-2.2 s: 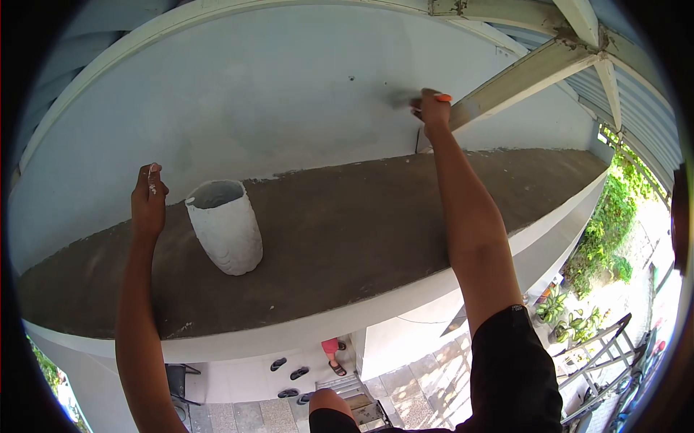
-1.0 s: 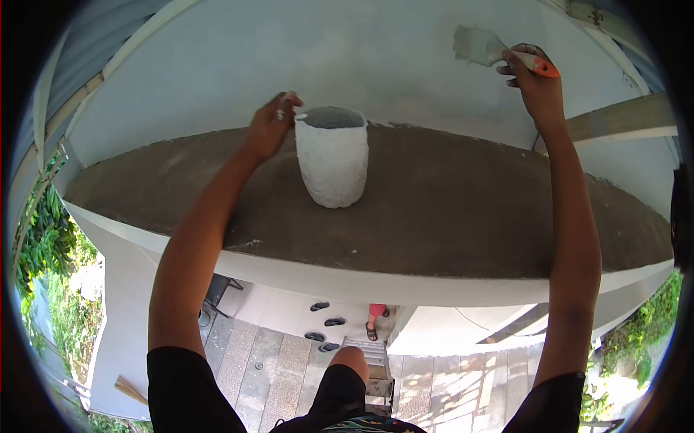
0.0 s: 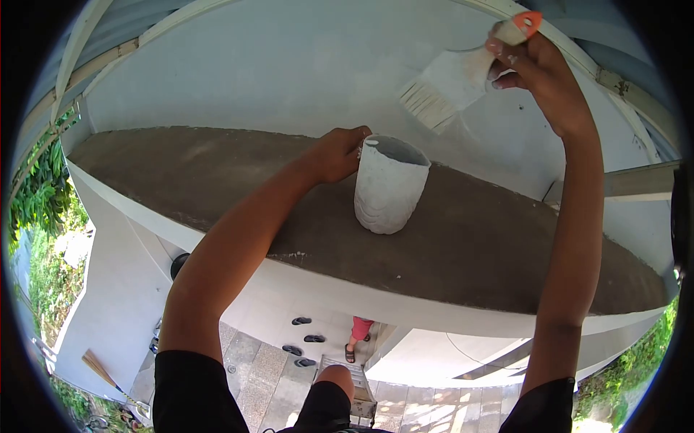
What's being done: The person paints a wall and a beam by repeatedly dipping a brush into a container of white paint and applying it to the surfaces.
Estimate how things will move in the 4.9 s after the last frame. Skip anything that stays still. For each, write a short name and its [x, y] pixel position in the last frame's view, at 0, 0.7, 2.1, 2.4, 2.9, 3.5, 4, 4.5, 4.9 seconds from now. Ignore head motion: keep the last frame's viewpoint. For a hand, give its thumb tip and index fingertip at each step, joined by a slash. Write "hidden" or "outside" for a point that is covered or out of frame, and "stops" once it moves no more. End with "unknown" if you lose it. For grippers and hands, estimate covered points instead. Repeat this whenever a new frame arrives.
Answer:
paintbrush with orange-tipped handle: [470, 71] [426, 95] [415, 111] [446, 72] [607, 112] [598, 99] [605, 98] [593, 138] [594, 98]
left hand: [370, 152]/[369, 149] [368, 149]/[375, 140] [376, 160]/[384, 148] [376, 158]/[381, 147] [371, 154]/[372, 145] [363, 156]/[368, 130] [366, 127]/[365, 120] [372, 128]/[370, 127] [368, 118]/[366, 120]
right hand: [497, 42]/[493, 45] [426, 71]/[433, 68] [418, 101]/[418, 81] [452, 71]/[447, 50] [619, 113]/[614, 113] [606, 105]/[602, 104] [611, 96]/[605, 100] [595, 124]/[595, 132] [604, 94]/[600, 99]

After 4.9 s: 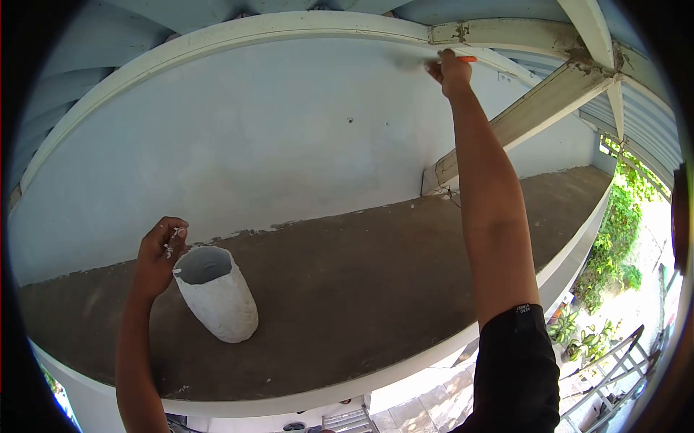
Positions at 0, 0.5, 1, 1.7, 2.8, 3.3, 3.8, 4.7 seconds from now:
paintbrush with orange-tipped handle: [432, 62] [446, 125] [446, 68] [437, 122] [432, 134] [431, 107] [406, 154] [307, 185]
left hand: [183, 230]/[185, 231] [185, 236]/[187, 236] [190, 235]/[190, 235] [186, 238]/[186, 237] [185, 240]/[185, 241] [184, 244]/[187, 245] [179, 238]/[178, 240] [183, 239]/[183, 240]
right hand: [441, 51]/[439, 59] [444, 103]/[447, 113] [456, 65]/[448, 68] [428, 107]/[433, 116] [426, 117]/[432, 125] [439, 98]/[432, 102] [393, 136]/[403, 139] [315, 187]/[310, 178]

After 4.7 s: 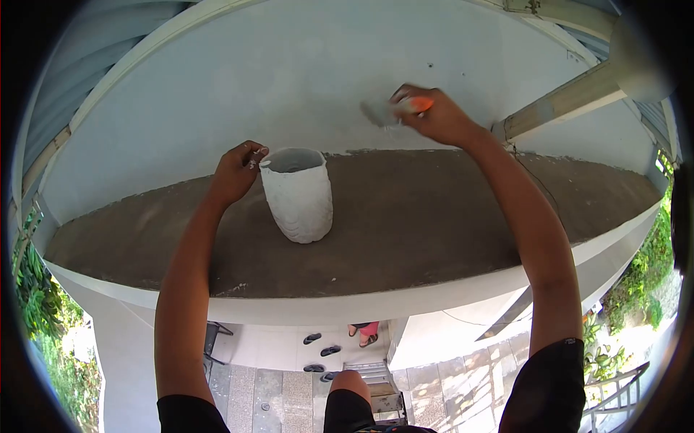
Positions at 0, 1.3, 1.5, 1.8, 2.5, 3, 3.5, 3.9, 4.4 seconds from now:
paintbrush with orange-tipped handle: [394, 109] [333, 144] [327, 139] [321, 130] [328, 112] [303, 69] [332, 133] [374, 96] [337, 74]
left hand: [263, 150]/[261, 153] [253, 145]/[251, 151] [251, 144]/[249, 149] [252, 144]/[250, 149] [250, 147]/[248, 154] [247, 144]/[245, 151] [247, 146]/[245, 152] [259, 145]/[257, 153] [283, 161]/[290, 156]
right hand: [402, 112]/[397, 104] [344, 151]/[338, 149] [340, 142]/[333, 139] [326, 128]/[322, 127] [337, 123]/[329, 120] [317, 74]/[308, 74] [343, 134]/[335, 132] [375, 103]/[374, 95] [349, 52]/[353, 51]

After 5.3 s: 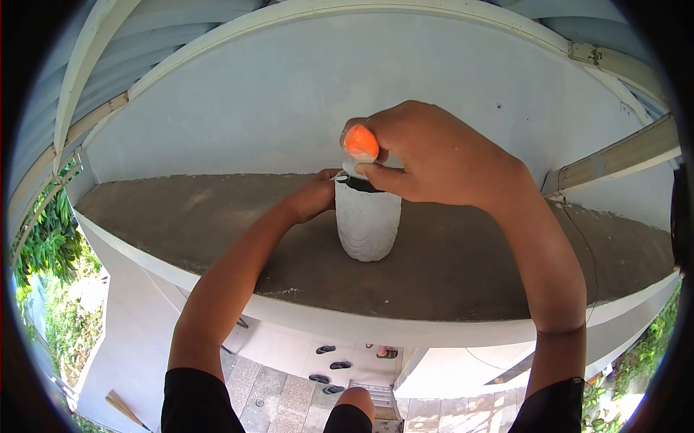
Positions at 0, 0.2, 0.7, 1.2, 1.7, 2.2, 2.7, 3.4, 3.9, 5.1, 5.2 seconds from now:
paintbrush with orange-tipped handle: [359, 165] [397, 116] [470, 84] [398, 135] [389, 105] [397, 166] [378, 93] [401, 128] [413, 156] [369, 154] [372, 157]
left hand: [356, 183]/[350, 176] [355, 181]/[353, 175] [346, 159]/[348, 174] [342, 156]/[346, 177] [331, 149]/[338, 172] [329, 148]/[336, 170] [323, 148]/[328, 169] [325, 153]/[328, 173] [326, 155]/[326, 173] [344, 158]/[363, 176] [346, 159]/[364, 175]
right hand: [374, 167]/[375, 148] [405, 126]/[401, 106] [476, 77]/[476, 69] [407, 134]/[403, 128] [400, 116]/[392, 112] [400, 169]/[394, 166] [387, 103]/[379, 100] [411, 129]/[403, 129] [427, 157]/[420, 151] [364, 139]/[370, 136] [368, 137]/[373, 138]

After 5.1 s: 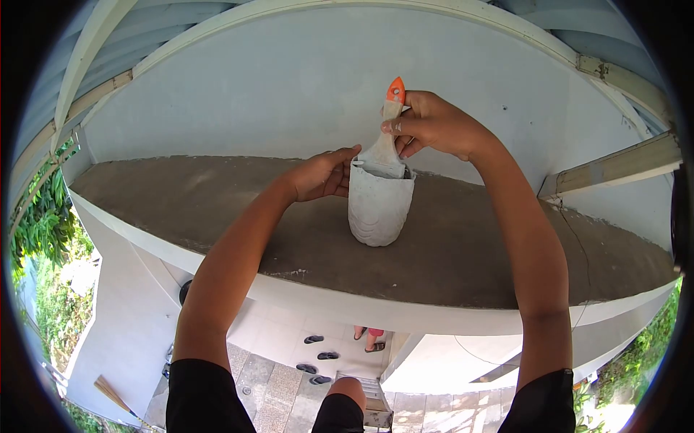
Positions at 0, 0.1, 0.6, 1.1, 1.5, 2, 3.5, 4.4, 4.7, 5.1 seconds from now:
paintbrush with orange-tipped handle: [386, 141] [388, 144] [413, 129] [491, 100] [499, 153] [514, 156] [519, 78] [519, 117] [511, 122] [497, 160]
left hand: [358, 144]/[373, 164] [359, 146]/[373, 163] [356, 141]/[372, 164] [346, 139]/[356, 160] [350, 140]/[356, 161] [349, 137]/[353, 159] [345, 138]/[346, 158] [349, 141]/[347, 162] stops
right hand: [383, 126]/[387, 124] [386, 125]/[389, 126] [423, 103]/[423, 109] [507, 89]/[503, 92] [500, 136]/[508, 147] [515, 141]/[524, 149] [515, 76]/[524, 87] [520, 106]/[528, 119] [512, 118]/[519, 130] [500, 148]/[506, 160]

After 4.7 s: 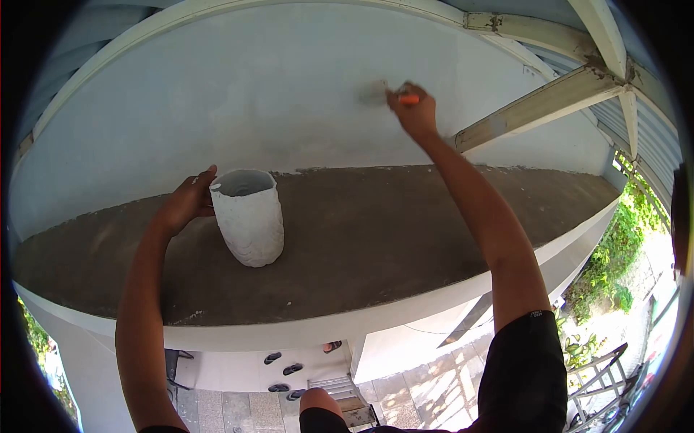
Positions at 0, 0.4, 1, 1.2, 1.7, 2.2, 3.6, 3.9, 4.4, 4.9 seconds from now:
paintbrush with orange-tipped handle: [389, 95] [379, 138] [367, 86] [371, 138] [349, 131] [357, 136] [241, 144] [249, 157] [266, 133] [334, 84]
left hand: [214, 162]/[221, 183] [213, 162]/[223, 184] [213, 162]/[221, 183] [214, 163]/[223, 183] [216, 164]/[225, 189] [212, 166]/[218, 196] [221, 179]/[222, 199] [220, 173]/[221, 199] [218, 170]/[217, 199] [218, 176]/[222, 193]
right hand: [390, 91]/[401, 101] [380, 125]/[390, 135] [366, 85]/[380, 92] [371, 131]/[383, 136] [345, 116]/[357, 118] [355, 127]/[367, 130] [230, 119]/[238, 100] [238, 132]/[247, 123] [274, 96]/[278, 99] [361, 63]/[357, 68]

